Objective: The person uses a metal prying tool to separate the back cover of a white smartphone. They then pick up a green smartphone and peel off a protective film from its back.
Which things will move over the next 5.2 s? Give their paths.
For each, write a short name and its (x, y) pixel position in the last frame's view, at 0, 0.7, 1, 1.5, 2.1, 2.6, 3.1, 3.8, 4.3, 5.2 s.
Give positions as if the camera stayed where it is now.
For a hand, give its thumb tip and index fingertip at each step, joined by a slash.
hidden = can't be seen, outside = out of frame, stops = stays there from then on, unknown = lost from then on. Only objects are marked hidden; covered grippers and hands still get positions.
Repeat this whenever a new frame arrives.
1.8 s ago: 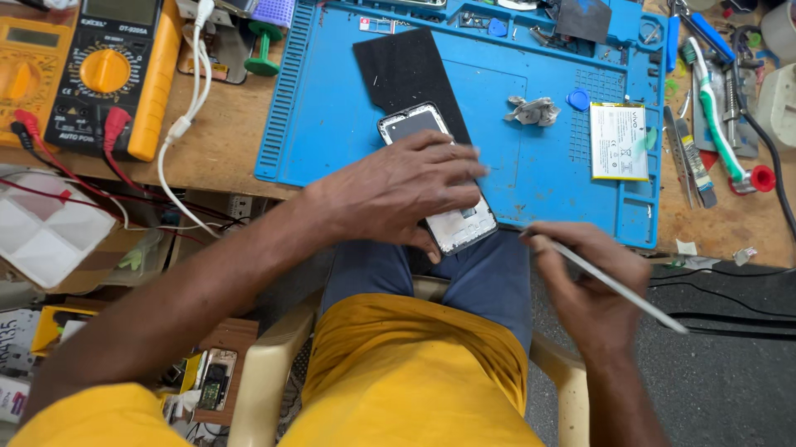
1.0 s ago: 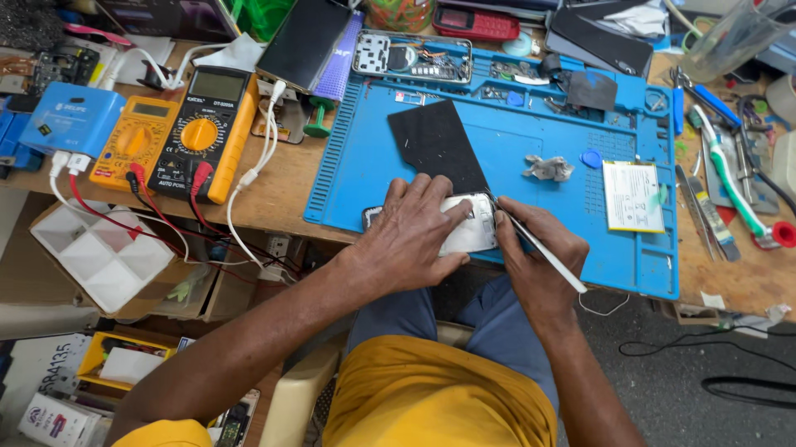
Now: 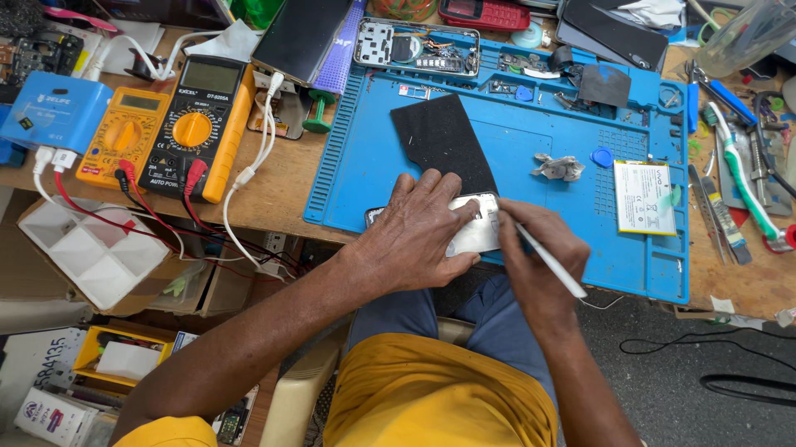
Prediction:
white smartphone body: (434, 226) (437, 226) (438, 228) (440, 246) (425, 172) (440, 137) (452, 133) stops
metal prying tweezers: (542, 252) (558, 247) (559, 264) (632, 225) (655, 189) hidden hidden (726, 151) stops
green phone screen panel with orange flex cable: hidden hidden hidden outside outside outside outside (594, 179) (490, 325) (456, 217)
left hand: (468, 261)/(466, 214) (465, 261)/(465, 212) (465, 262)/(464, 214) (468, 301)/(491, 213) (447, 212)/(479, 173) (499, 183)/(529, 125) (496, 212)/(491, 132) (498, 198)/(520, 192) (405, 266)/(458, 256) (410, 171)/(404, 141)
right hand: (501, 218)/(505, 200) (516, 214)/(517, 198) (513, 219)/(515, 205) (587, 226)/(587, 256) (637, 194)/(668, 209) (521, 2)/outside (544, 76)/outside (577, 212)/(586, 183) (519, 267)/(509, 271) (627, 218)/(686, 178)

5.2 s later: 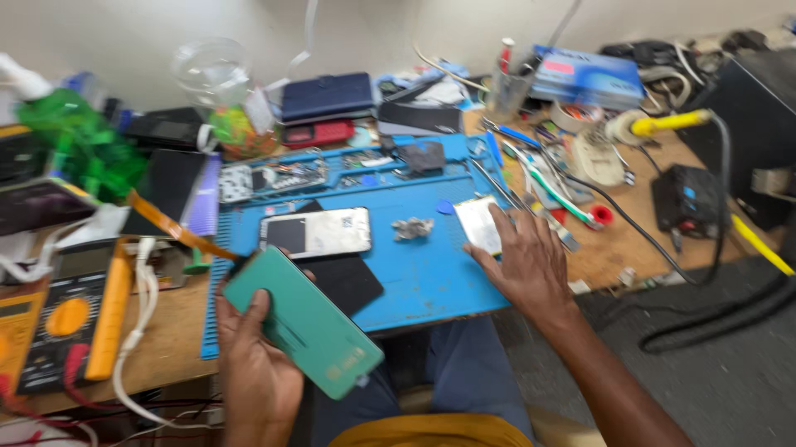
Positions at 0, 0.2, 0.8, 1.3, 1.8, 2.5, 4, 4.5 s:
green phone screen panel with orange flex cable: (302, 322) (306, 362) (227, 252) (198, 180) (180, 207) (282, 202) (266, 206) (244, 212)
left hand: (262, 295)/(254, 270) (247, 308)/(248, 293) (247, 174)/(260, 167) (255, 146)/(260, 144) (277, 148)/(287, 149) (373, 182)/(378, 188) (373, 186)/(378, 185) (379, 196)/(376, 186)
right hand: (471, 255)/(494, 211) (469, 258)/(498, 196) outside outside outside (406, 177)/(406, 157) (386, 187)/(383, 176) (376, 185)/(382, 180)

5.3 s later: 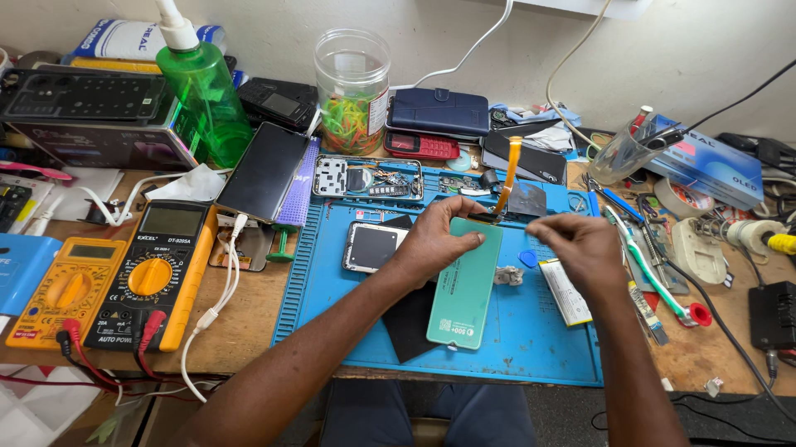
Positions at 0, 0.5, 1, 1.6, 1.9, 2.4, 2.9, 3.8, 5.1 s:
left hand: (484, 238)/(484, 216) (492, 244)/(491, 220) (491, 245)/(493, 239) (488, 241)/(494, 237) (489, 240)/(494, 236) (489, 240)/(496, 236) (484, 242)/(489, 236) (481, 241)/(490, 235) (483, 240)/(496, 230)
right hand: (531, 230)/(532, 225) (506, 222)/(505, 215) (506, 239)/(510, 223) (504, 255)/(501, 240) (503, 256)/(499, 240) (501, 255)/(498, 239) (505, 263)/(498, 250) (508, 260)/(506, 241) (509, 256)/(502, 241)

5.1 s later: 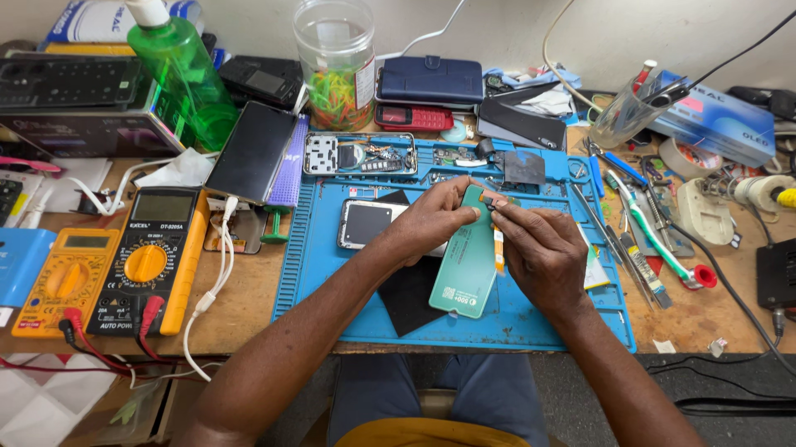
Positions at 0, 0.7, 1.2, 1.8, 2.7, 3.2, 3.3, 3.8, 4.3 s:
left hand: (477, 215)/(490, 204) (491, 195)/(495, 200) (502, 209)/(499, 207) (483, 199)/(492, 183) (475, 201)/(487, 189) (477, 206)/(492, 192) (477, 208)/(491, 190) (484, 208)/(496, 190) (484, 208)/(498, 189)
right hand: (503, 230)/(495, 214) (532, 224)/(541, 194) (524, 214)/(519, 215) (526, 252)/(528, 232) (473, 315)/(482, 269) (494, 284)/(490, 251) (490, 284)/(491, 250) (479, 290)/(517, 232) (504, 283)/(520, 230)

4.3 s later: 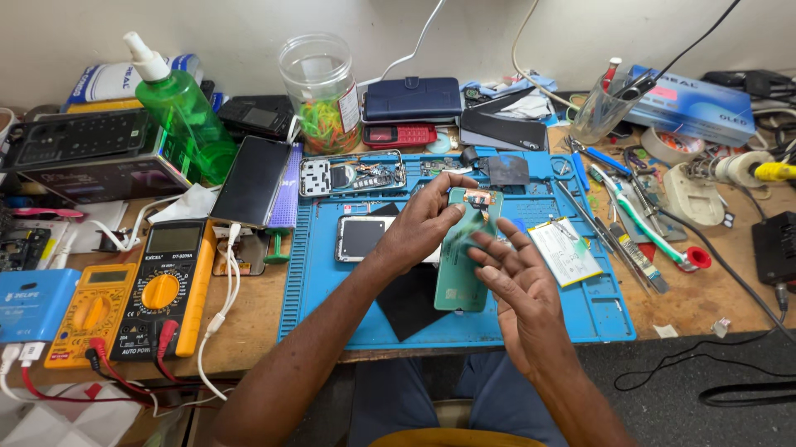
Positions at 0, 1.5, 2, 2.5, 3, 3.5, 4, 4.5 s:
right hand: (487, 273)/(500, 224) (487, 210)/(485, 203) (487, 209)/(481, 192) (484, 222)/(478, 208) stops

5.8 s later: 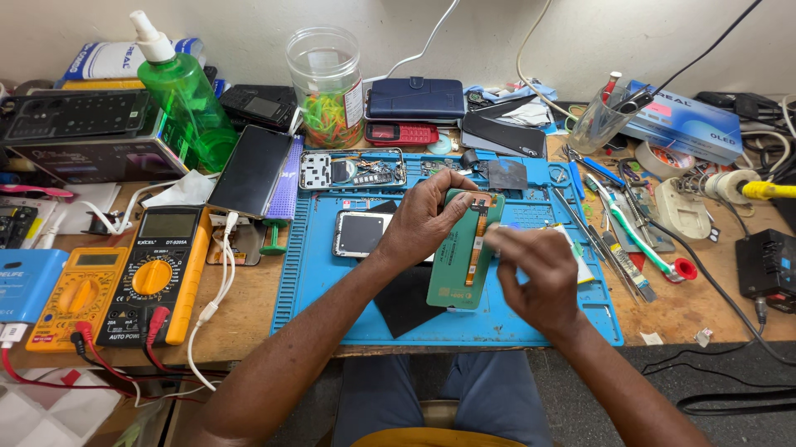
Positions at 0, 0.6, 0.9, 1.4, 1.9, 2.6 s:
green phone screen panel with orange flex cable: (464, 250) (464, 251) (464, 252) (462, 245) (465, 251) (484, 244)
left hand: (472, 197)/(474, 196) (470, 195)/(476, 193) (456, 186)/(470, 184) (470, 194)/(471, 190) (479, 209)/(477, 197) (451, 174)/(457, 175)
right hand: (500, 252)/(487, 235) (482, 198)/(483, 189) (475, 224)/(490, 187) (473, 210)/(477, 186) (489, 201)/(487, 205) (531, 201)/(525, 195)

